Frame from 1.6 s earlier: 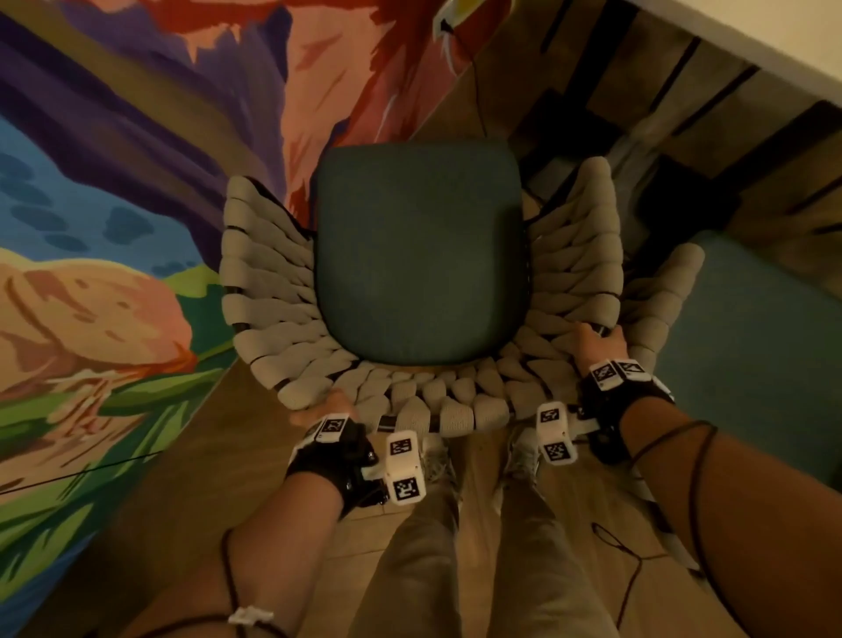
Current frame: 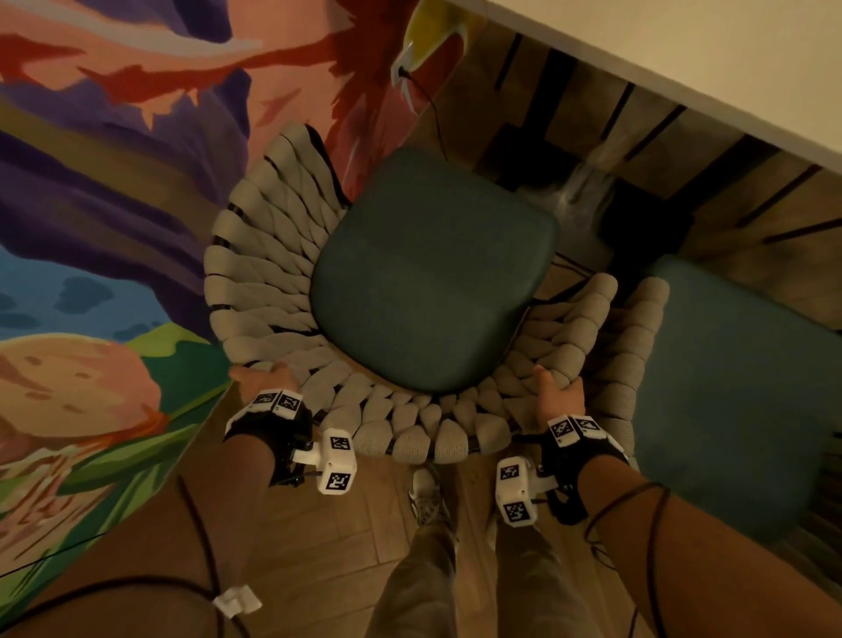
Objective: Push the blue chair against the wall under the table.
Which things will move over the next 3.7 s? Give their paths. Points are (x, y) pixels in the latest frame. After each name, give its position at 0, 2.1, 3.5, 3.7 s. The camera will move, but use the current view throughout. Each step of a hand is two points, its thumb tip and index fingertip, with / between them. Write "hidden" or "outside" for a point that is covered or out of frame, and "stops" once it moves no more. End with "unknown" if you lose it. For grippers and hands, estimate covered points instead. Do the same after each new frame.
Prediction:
blue-seat woven chair: (414, 289) (429, 224) (438, 225) (439, 222)
left hand: (276, 366)/(244, 369) (301, 267)/(267, 271) (316, 267)/(279, 262) (351, 240)/(343, 235)
right hand: (539, 364)/(565, 371) (553, 264)/(571, 274) (568, 270)/(593, 283) (589, 293)/(600, 292)

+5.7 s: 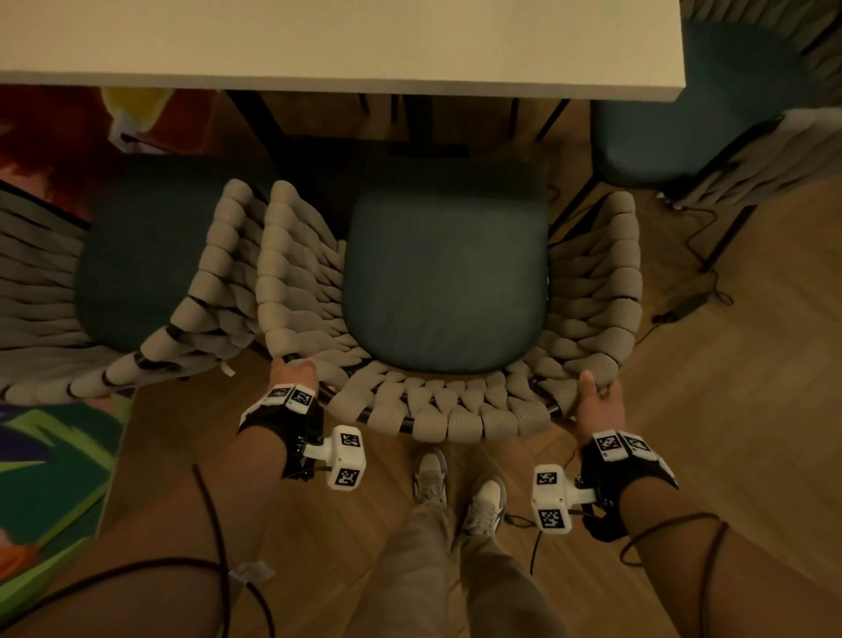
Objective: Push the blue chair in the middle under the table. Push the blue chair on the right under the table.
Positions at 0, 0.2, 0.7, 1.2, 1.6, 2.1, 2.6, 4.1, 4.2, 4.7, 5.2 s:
blue-seat woven chair: (447, 289) (447, 292) (447, 298) (444, 300) (443, 299) (443, 300) (446, 296) (475, 285) stops
left hand: (313, 359)/(293, 358) (315, 363)/(292, 357) (306, 372)/(283, 362) (308, 371)/(290, 366) (303, 371)/(284, 365) (308, 376)/(289, 368) (328, 391)/(299, 364) unknown
right hand: (582, 366)/(590, 370) (569, 366)/(597, 370) (565, 389)/(600, 392) (565, 392)/(595, 395) (562, 391)/(589, 396) (565, 392)/(592, 399) (569, 384)/(596, 388) unknown

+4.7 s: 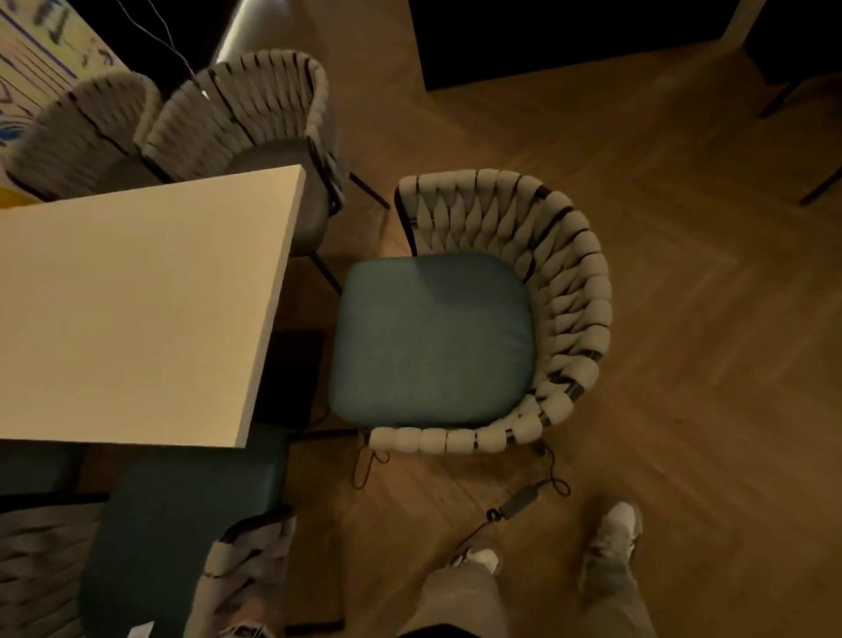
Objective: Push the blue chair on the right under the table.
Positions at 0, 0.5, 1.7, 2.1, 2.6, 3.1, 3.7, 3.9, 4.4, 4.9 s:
blue-seat woven chair: (463, 329) (463, 329) (442, 330) (437, 330) stops

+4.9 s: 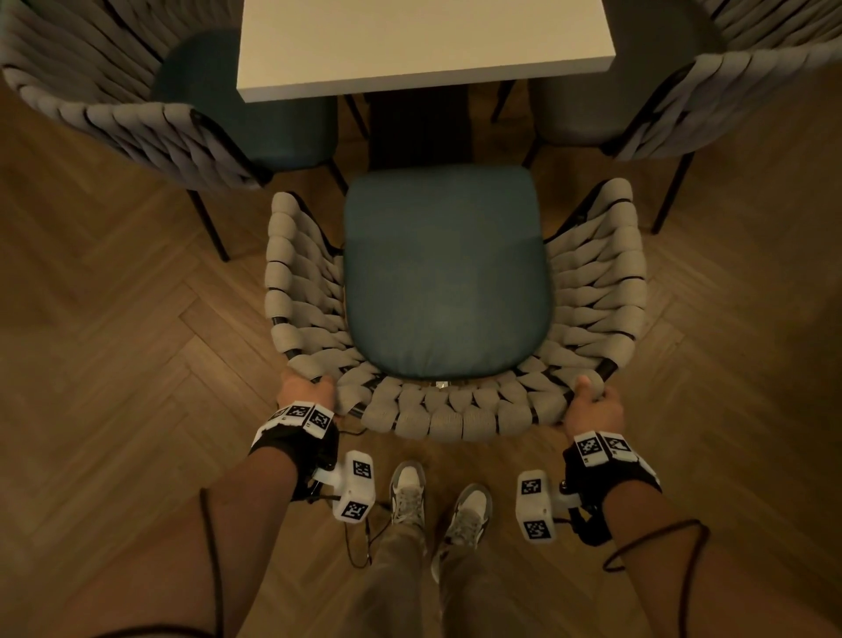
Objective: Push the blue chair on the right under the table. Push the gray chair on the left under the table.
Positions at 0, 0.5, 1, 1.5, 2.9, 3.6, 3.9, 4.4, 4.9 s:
left hand: (326, 379)/(302, 379) (334, 377)/(310, 374) (331, 381)/(310, 381) (327, 372)/(312, 373) (567, 262)/(579, 264) (700, 138)/(719, 135) (769, 139)/(787, 133) (823, 113)/(836, 113) (840, 49)/(826, 74)
right hand: (586, 377)/(592, 389) (588, 371)/(597, 383) (582, 373)/(593, 381) (583, 377)/(590, 379) (784, 323)/(779, 327) outside outside outside outside

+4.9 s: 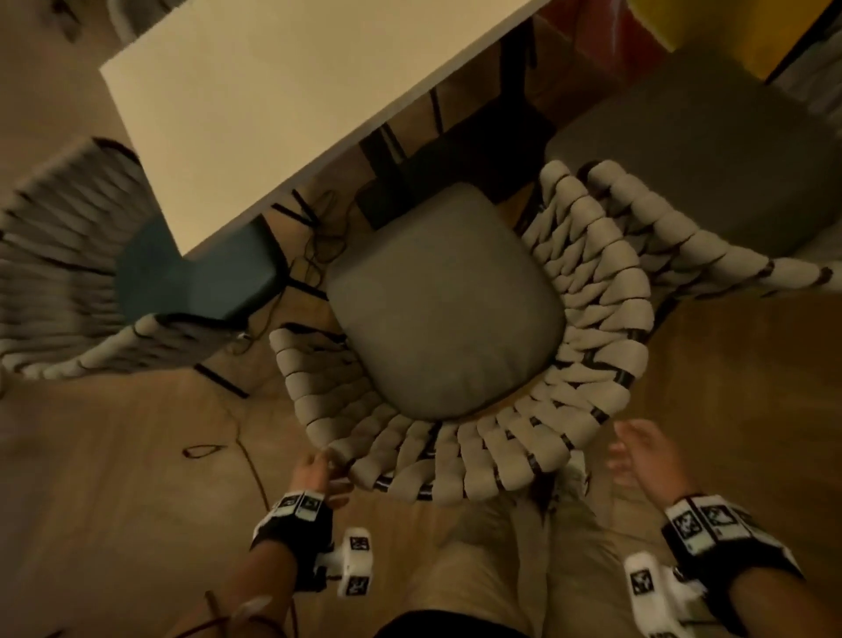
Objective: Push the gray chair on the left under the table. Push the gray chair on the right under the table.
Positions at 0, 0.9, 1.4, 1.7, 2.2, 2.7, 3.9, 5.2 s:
gray-seat woven chair: (460, 326) (451, 297) (454, 286) (454, 286) (454, 290) (457, 289) (398, 299) (398, 299)
gray-seat woven chair: (717, 164) (717, 164) (717, 164) (717, 164) (717, 164) (717, 164) (717, 164) (703, 127)
left hand: (331, 453)/(335, 460) (388, 431)/(381, 440) (375, 393)/(365, 408) (366, 397)/(355, 412) (372, 404)/(360, 420) (378, 399)/(367, 411) (708, 242)/(695, 255) (693, 133)/(644, 152)
right hand: (615, 428)/(613, 429) (587, 340)/(601, 337) (586, 318)/(596, 317) (587, 317)/(599, 316) (592, 319)/(599, 320) (597, 316)/(605, 319) outside outside

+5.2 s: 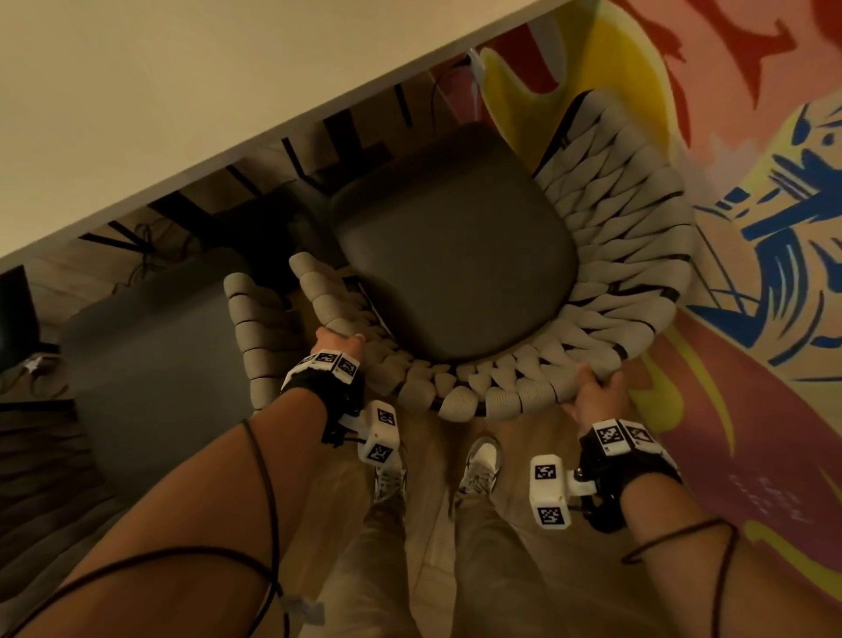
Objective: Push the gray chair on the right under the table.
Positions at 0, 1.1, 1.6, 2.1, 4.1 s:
left hand: (361, 333)/(328, 334) (345, 342)/(312, 339) (351, 340)/(319, 337) (346, 344)/(315, 341) (338, 342)/(313, 335)
right hand: (576, 361)/(591, 358) (583, 374)/(597, 378) (587, 372)/(612, 376) (583, 376)/(602, 381) (591, 371)/(616, 377)

